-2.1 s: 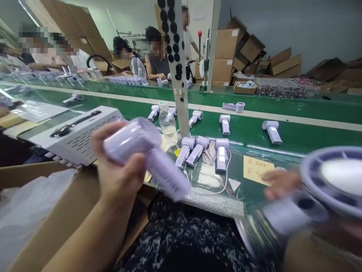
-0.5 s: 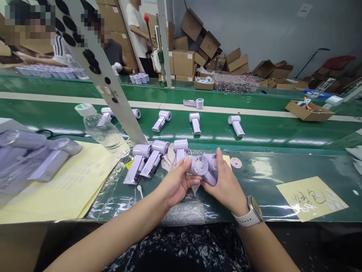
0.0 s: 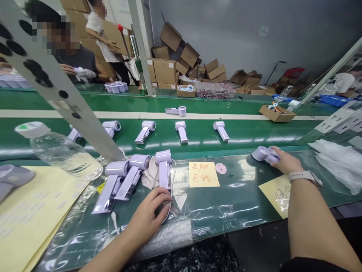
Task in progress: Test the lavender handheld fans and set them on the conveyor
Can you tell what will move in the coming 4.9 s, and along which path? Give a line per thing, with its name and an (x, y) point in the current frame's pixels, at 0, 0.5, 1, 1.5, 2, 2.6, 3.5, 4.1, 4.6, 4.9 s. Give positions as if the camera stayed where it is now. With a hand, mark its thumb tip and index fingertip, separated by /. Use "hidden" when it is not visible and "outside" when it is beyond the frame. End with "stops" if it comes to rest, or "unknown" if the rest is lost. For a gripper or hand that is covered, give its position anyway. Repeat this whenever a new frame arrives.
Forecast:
lavender handheld fan: (262, 155) (278, 160) stops
lavender handheld fan: (274, 156) (294, 159) stops
lavender handheld fan: (182, 131) (182, 131) (150, 160) (63, 211) (85, 195) (92, 207) (89, 211) (58, 222) (75, 227) (85, 203)
lavender handheld fan: (221, 130) (210, 127) (156, 144) (69, 203) (87, 191) (92, 199) (92, 199) (73, 208) (86, 213) (89, 201)
white charging cable: (171, 193) (171, 193) (171, 193) (170, 223) (154, 218) (149, 204) (150, 219) (151, 218) (153, 220) (157, 218)
left hand: (167, 204)/(172, 204) (164, 203)/(169, 207) (116, 206)/(141, 170) outside/(58, 220) outside/(71, 211) outside/(83, 227) outside/(89, 229) outside/(55, 247) outside/(76, 244) (0, 234)/(74, 212)
right hand: (274, 160)/(272, 151) (199, 134)/(202, 132) (145, 185)/(150, 167) (107, 244)/(108, 247) (100, 255)/(107, 266) (100, 257)/outside (102, 256)/outside (102, 255)/outside (108, 249)/outside (115, 228)/(118, 246)

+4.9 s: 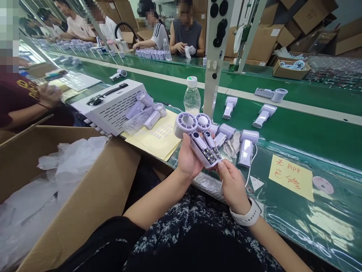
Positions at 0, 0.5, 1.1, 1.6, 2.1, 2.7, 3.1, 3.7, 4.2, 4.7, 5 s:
lavender handheld fan: (195, 138) (208, 155) (193, 138) (207, 155) (208, 156) (210, 158) (211, 158) (208, 158) (219, 174) (224, 172) (225, 174)
lavender handheld fan: (208, 136) (225, 139) (224, 142) (249, 168) (242, 164) (248, 167) (248, 167) (245, 167) (257, 183) (261, 183) (256, 180)
white charging cable: (249, 175) (240, 191) stops
left hand: (185, 129)/(204, 138) (209, 161)/(206, 146) (193, 131)/(203, 139) (219, 175)/(216, 153) (218, 177)/(217, 158) (218, 172)/(217, 162) (219, 173)/(219, 160) (217, 164)/(211, 156) (216, 175)/(219, 153) (223, 169)/(222, 156) (224, 171)/(221, 164)
right hand: (218, 162)/(214, 174) (223, 160)/(223, 141) (239, 154)/(231, 139) (247, 182)/(235, 175) (237, 176)/(230, 170) (247, 174)/(236, 174) (248, 178)/(234, 169) (250, 173)/(237, 177) (263, 181)/(243, 172) (276, 180)/(245, 171) (272, 174)/(243, 168)

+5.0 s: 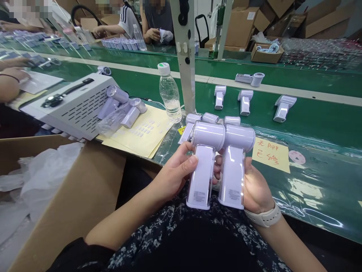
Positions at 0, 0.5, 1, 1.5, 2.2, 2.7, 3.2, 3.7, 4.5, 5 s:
lavender handheld fan: (204, 162) (200, 162) (201, 155) (194, 154) (209, 160) (204, 176) (193, 165) (174, 147) (356, 155) outside
lavender handheld fan: (235, 162) (234, 162) (230, 160) (235, 167) (238, 161) (244, 183) (265, 166) (290, 146) outside outside
lavender handheld fan: (284, 107) (284, 107) (284, 107) (284, 107) (284, 107) (284, 107) (284, 107) (284, 107) (284, 107) outside
left hand: (200, 159)/(200, 153) (197, 157)/(199, 149) (201, 158)/(203, 147) (193, 150)/(204, 153) (207, 164)/(202, 152) (208, 171)/(205, 164) unknown
right hand: (247, 154)/(222, 154) (246, 156)/(223, 152) (237, 155)/(222, 157) (244, 157)/(225, 164) (241, 154)/(230, 146) (224, 196)/(235, 156) unknown

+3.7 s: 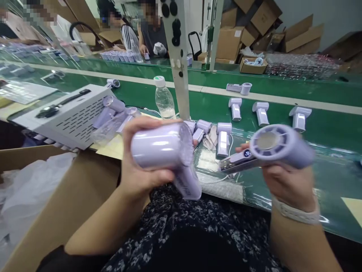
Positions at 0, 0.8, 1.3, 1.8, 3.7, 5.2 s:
lavender handheld fan: (169, 155) (335, 158) (353, 169) hidden hidden hidden
lavender handheld fan: (270, 151) outside outside hidden hidden hidden
lavender handheld fan: (261, 113) (261, 113) (261, 113) (242, 112) hidden (162, 137)
lavender handheld fan: (300, 117) (300, 117) (307, 118) (260, 101) hidden (182, 129)
white charging cable: (215, 181) (215, 181) (215, 181) (215, 181) (231, 166) (225, 162)
left hand: (173, 176)/(156, 128) (202, 157)/(203, 151) (197, 155)/(201, 153) (205, 156)/(209, 149) unknown
right hand: (265, 171)/(264, 133) (341, 163)/(359, 155) (280, 123)/(287, 122) (246, 129)/(247, 125) (188, 164)/(189, 166) (192, 165)/(191, 177)

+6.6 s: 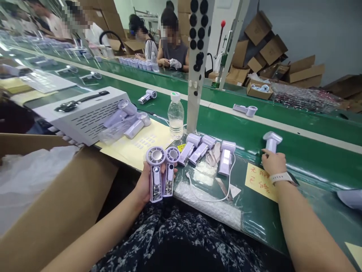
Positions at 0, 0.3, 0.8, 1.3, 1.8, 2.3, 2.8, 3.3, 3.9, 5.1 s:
lavender handheld fan: (156, 172) (159, 170) (155, 176) (189, 192) (189, 192) (189, 194) (201, 188) (191, 165) (195, 165) (195, 168)
lavender handheld fan: (170, 169) (173, 167) (170, 172) (202, 205) (208, 205) (204, 206) (207, 155) (232, 170) (225, 171) (227, 175)
lavender handheld fan: (271, 144) (245, 168) (247, 173) stops
white wiping cloth: (213, 155) (213, 155) (213, 147) (219, 172) (208, 162) (197, 162) (204, 163) (212, 163) stops
left hand: (149, 159)/(165, 172) (150, 158)/(166, 171) (142, 164)/(164, 178) (174, 177)/(197, 203) (182, 169)/(194, 205) (185, 171)/(195, 203) (187, 209)/(196, 186) (199, 185)/(200, 166) (198, 182)/(198, 169) (201, 177)/(203, 171)
right hand: (263, 148)/(262, 146) (242, 173)/(240, 167) (219, 146)/(214, 146) (211, 170)/(207, 160) (209, 165)/(193, 157) (188, 163)/(187, 167) (207, 185)/(201, 163) (225, 186)/(221, 174) (219, 184)/(216, 175) (223, 180)/(219, 176)

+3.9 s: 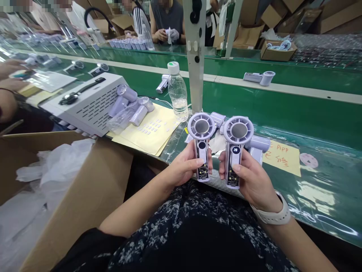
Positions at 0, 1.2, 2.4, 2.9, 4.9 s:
lavender handheld fan: (202, 144) (202, 147) (208, 155) (219, 157) (180, 137)
lavender handheld fan: (236, 148) (238, 152) (244, 162) (250, 158) hidden
left hand: (206, 161)/(206, 148) (210, 156)/(211, 150) (205, 147)/(217, 159) (215, 168)/(220, 147) (199, 163)/(181, 119)
right hand: (230, 161)/(225, 153) (234, 157)/(229, 154) (248, 151)/(234, 163) (253, 151)/(243, 144) unknown

